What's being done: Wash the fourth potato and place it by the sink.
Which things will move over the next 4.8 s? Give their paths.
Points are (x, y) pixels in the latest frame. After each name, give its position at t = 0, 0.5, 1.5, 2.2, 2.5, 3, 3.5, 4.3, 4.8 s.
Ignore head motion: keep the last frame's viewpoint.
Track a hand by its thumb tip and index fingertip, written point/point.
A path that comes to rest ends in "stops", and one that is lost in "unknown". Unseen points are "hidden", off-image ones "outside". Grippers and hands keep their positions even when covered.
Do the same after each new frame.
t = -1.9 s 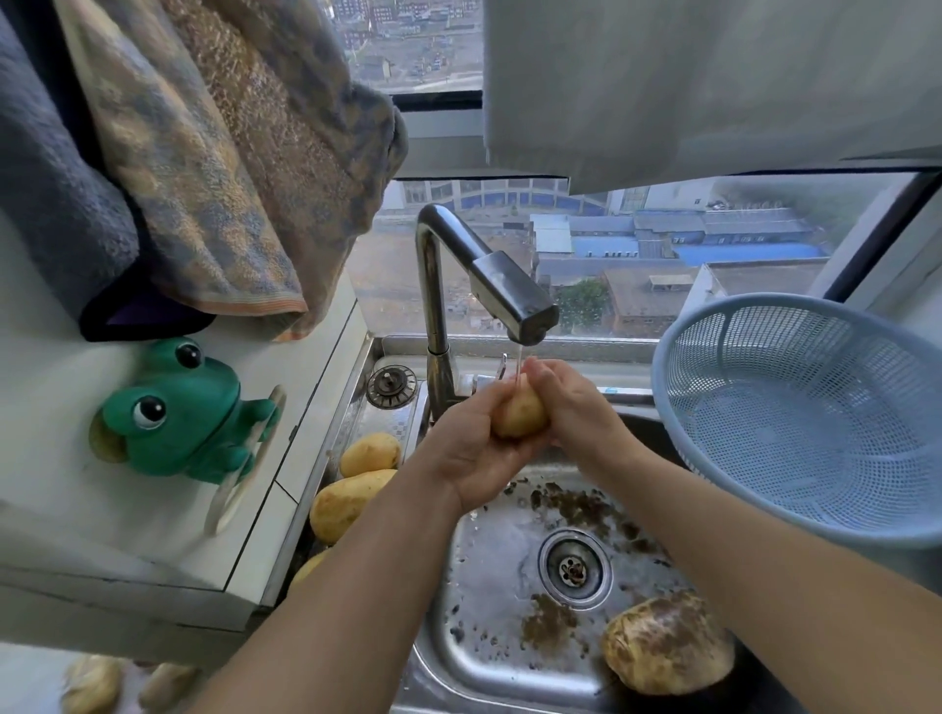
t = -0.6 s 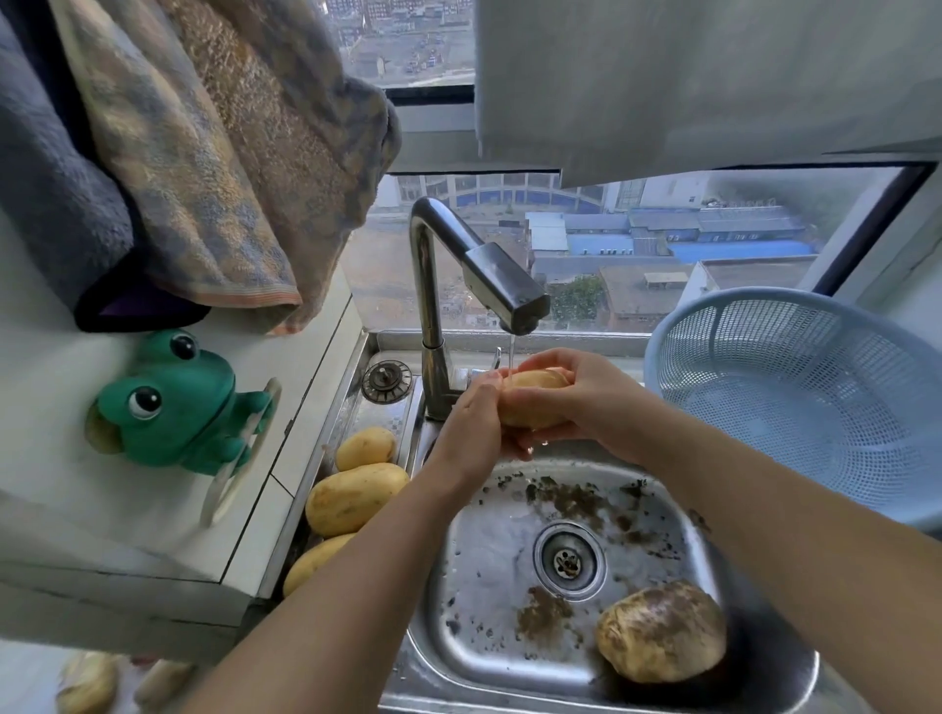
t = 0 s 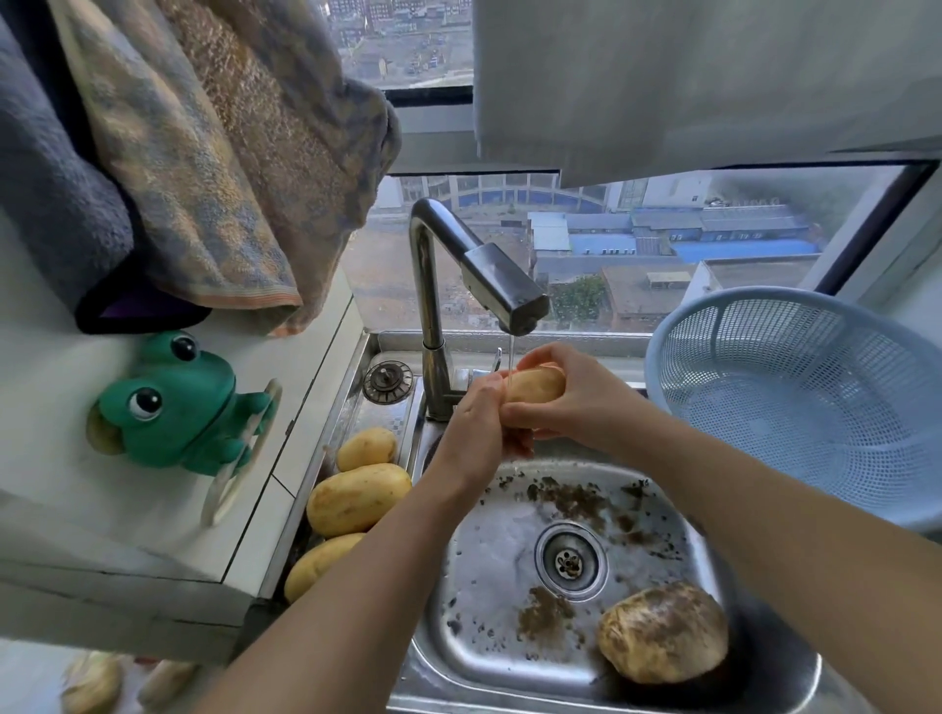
small yellow potato: (531, 393) (525, 401) (525, 417) (533, 400) (531, 404) (520, 404) (523, 398) (528, 417) (537, 401)
left hand: (493, 373)/(529, 383) (496, 364)/(521, 386) (551, 425)/(525, 383) (492, 371)/(513, 371) (491, 365)/(512, 356) (487, 369)/(501, 365) (504, 365)/(496, 346) (533, 377)/(525, 349) (510, 348)/(538, 352)
right hand: (496, 416)/(508, 371) (518, 406)/(509, 370) (535, 365)/(520, 387) (546, 369)/(546, 366) (557, 368)/(541, 372) (521, 407)/(524, 380) (525, 394)/(529, 372) (524, 375)/(506, 411) (538, 355)/(515, 391)

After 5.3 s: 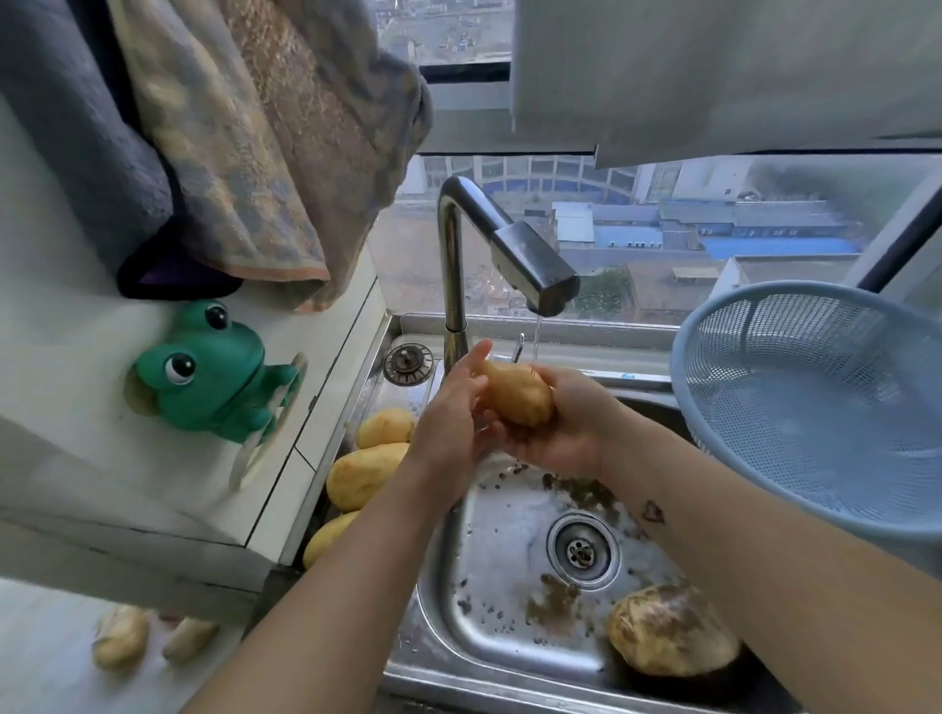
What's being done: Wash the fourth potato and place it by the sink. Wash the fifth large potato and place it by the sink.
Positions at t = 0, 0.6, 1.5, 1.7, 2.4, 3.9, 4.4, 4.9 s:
small yellow potato: (517, 393) (546, 431) (349, 490) (355, 490) (348, 494) stops
large oblong potato: (673, 630) (673, 630) hidden hidden (664, 634) (533, 484) (548, 510) (540, 513)
left hand: (480, 375)/(499, 338) (519, 406)/(524, 398) (328, 511)/(329, 472) (341, 517)/(339, 471) (570, 560)/(570, 541) (538, 442)/(524, 447) (569, 483)/(533, 464) (510, 441)/(527, 455)
right hand: (513, 364)/(476, 389) (525, 425)/(517, 454) (328, 501)/(366, 468) (336, 487)/(370, 471) (648, 627)/(622, 573) (522, 448)/(550, 409) (540, 403)/(522, 424) (519, 407)/(509, 428)

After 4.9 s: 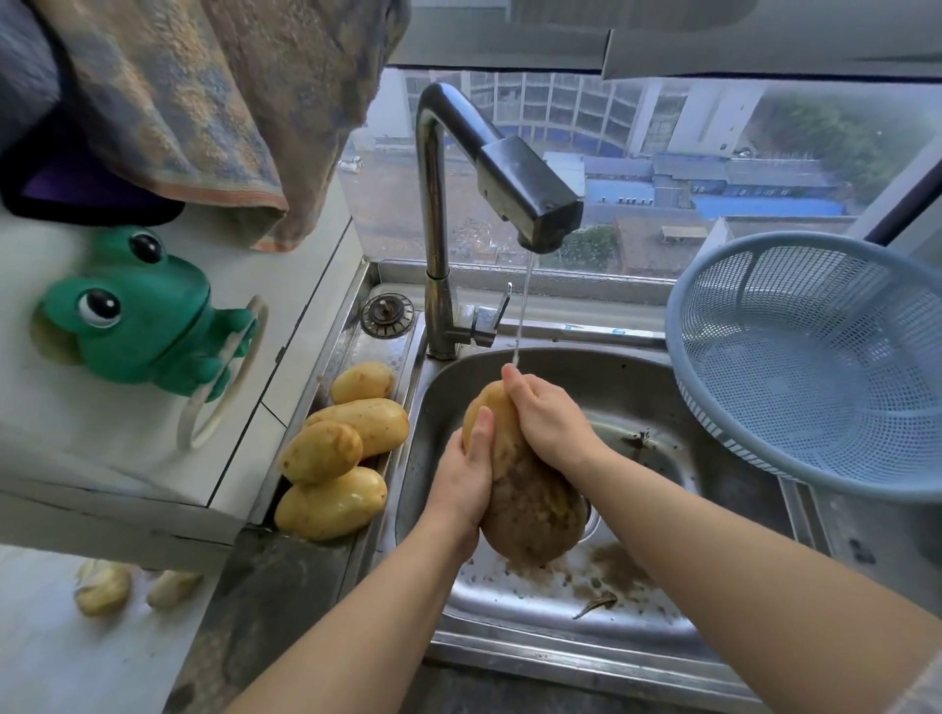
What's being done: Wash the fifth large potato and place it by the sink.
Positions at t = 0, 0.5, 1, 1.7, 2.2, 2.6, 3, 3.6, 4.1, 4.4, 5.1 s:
large oblong potato: (524, 474) (522, 463) (509, 451) (514, 392) (543, 360) (547, 360) (547, 373) (533, 397) (532, 426) (524, 435) (512, 426)
left hand: (494, 398)/(512, 413) (485, 395)/(510, 405) (481, 383)/(503, 407) (506, 316)/(510, 349) (567, 376)/(507, 310) (510, 295)/(551, 349) (539, 342)/(512, 318) (510, 313)/(562, 370) (570, 431)/(525, 396) (551, 442)/(519, 397) (533, 440)/(509, 386)
right hand: (505, 362)/(493, 384) (507, 377)/(510, 373) (478, 430)/(533, 369) (491, 379)/(547, 319) (548, 306)/(545, 330) (561, 317)/(571, 311) (522, 315)/(544, 331) (524, 362)/(530, 335) (548, 325)/(513, 343) (512, 352)/(511, 337) (521, 356)/(497, 336)

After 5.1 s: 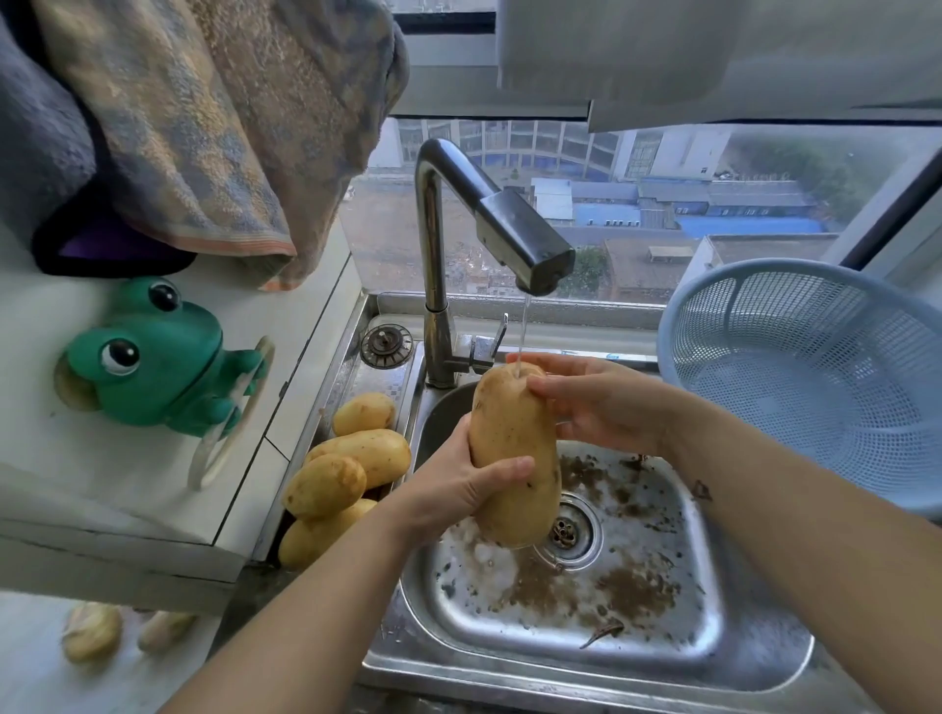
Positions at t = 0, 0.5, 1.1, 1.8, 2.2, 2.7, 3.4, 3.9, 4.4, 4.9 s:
large oblong potato: (514, 455) (510, 452) (508, 444) (513, 434) (508, 434) (502, 450) (509, 460) (522, 438) (528, 442) (530, 439)
left hand: (535, 468)/(509, 414) (532, 465)/(505, 412) (536, 462)/(506, 401) (551, 474)/(502, 386) (562, 463)/(479, 390) (554, 488)/(482, 408) (550, 490)/(486, 409) (562, 480)/(491, 380) (556, 492)/(498, 387) (557, 493)/(497, 380)
right hand: (520, 387)/(496, 366) (514, 379)/(488, 372) (511, 397)/(490, 356) (475, 407)/(517, 335) (507, 363)/(488, 345) (500, 384)/(484, 365) (485, 361)/(491, 394) (491, 368)/(499, 382) (495, 377)/(490, 383) (514, 381)/(496, 380)

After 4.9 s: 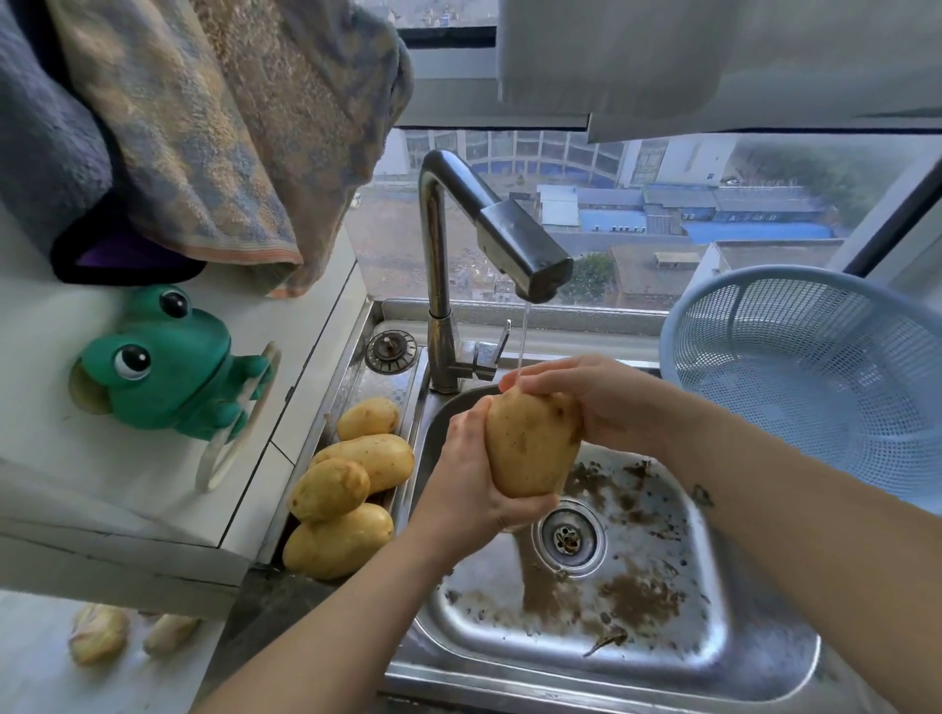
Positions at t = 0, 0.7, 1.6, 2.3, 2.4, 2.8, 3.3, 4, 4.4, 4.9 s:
large oblong potato: (531, 445) (525, 448) (524, 464) (543, 441) (543, 445) (534, 446) (555, 412) (565, 418) (544, 425) (539, 391)
left hand: (558, 499)/(499, 386) (559, 494)/(500, 388) (542, 460)/(520, 425) (577, 392)/(543, 364) (560, 362)/(554, 372) (552, 405)/(544, 379) (517, 383)/(529, 367) (557, 403)/(525, 361) (548, 394)/(559, 389) (545, 404)/(550, 352)
right hand: (515, 387)/(498, 386) (510, 355)/(493, 376) (514, 352)/(489, 356) (554, 361)/(531, 376) (549, 356)/(529, 374) (547, 357)/(517, 393) (599, 340)/(548, 362) (566, 355)/(582, 365) (545, 360)/(571, 350) (532, 323)/(556, 309)

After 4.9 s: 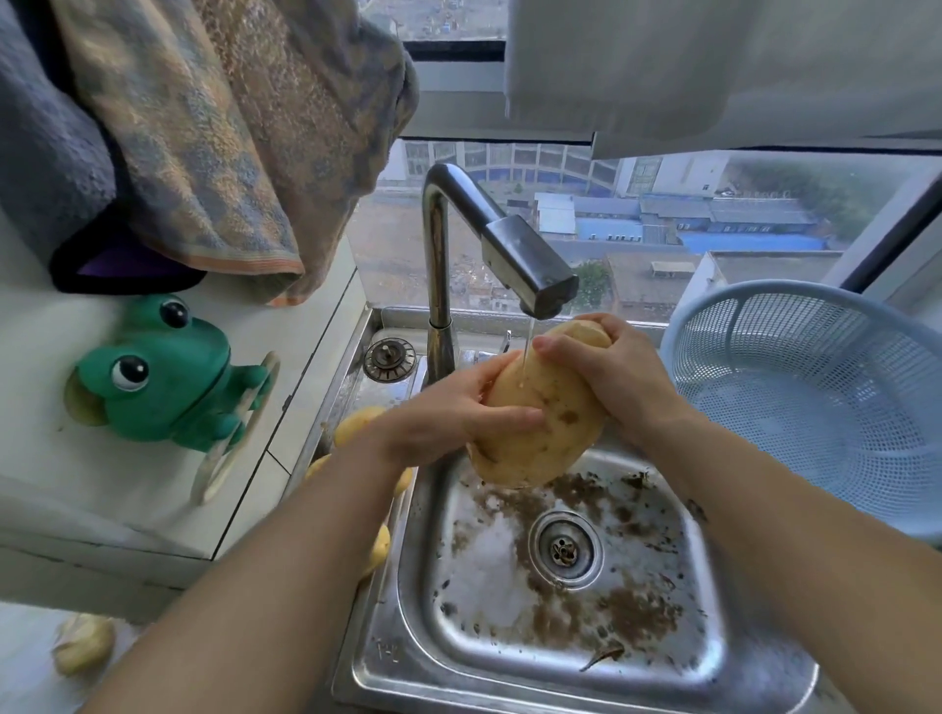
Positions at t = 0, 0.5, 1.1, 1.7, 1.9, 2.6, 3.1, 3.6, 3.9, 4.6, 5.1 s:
large oblong potato: (540, 405) (542, 391) (540, 405) (574, 414) (569, 412) (574, 454) (538, 460) (545, 460) (562, 470) (554, 476) (540, 470)
left hand: (547, 419)/(551, 365) (551, 390)/(536, 335) (555, 394)/(541, 337) (522, 386)/(502, 365) (533, 372)/(510, 375) (503, 404)/(529, 415) (527, 435)/(486, 396) (520, 392)/(502, 380) (513, 396)/(521, 376) (520, 414)/(523, 391) (496, 390)/(528, 410)
right hand: (534, 337)/(558, 322) (533, 323)/(563, 308) (529, 341)/(553, 320) (571, 354)/(610, 342) (570, 355)/(614, 347) (562, 458)/(580, 454) (531, 458)/(550, 466) (527, 483)/(554, 453) (537, 481)/(551, 450) (536, 484)/(536, 458) (513, 495)/(539, 440)

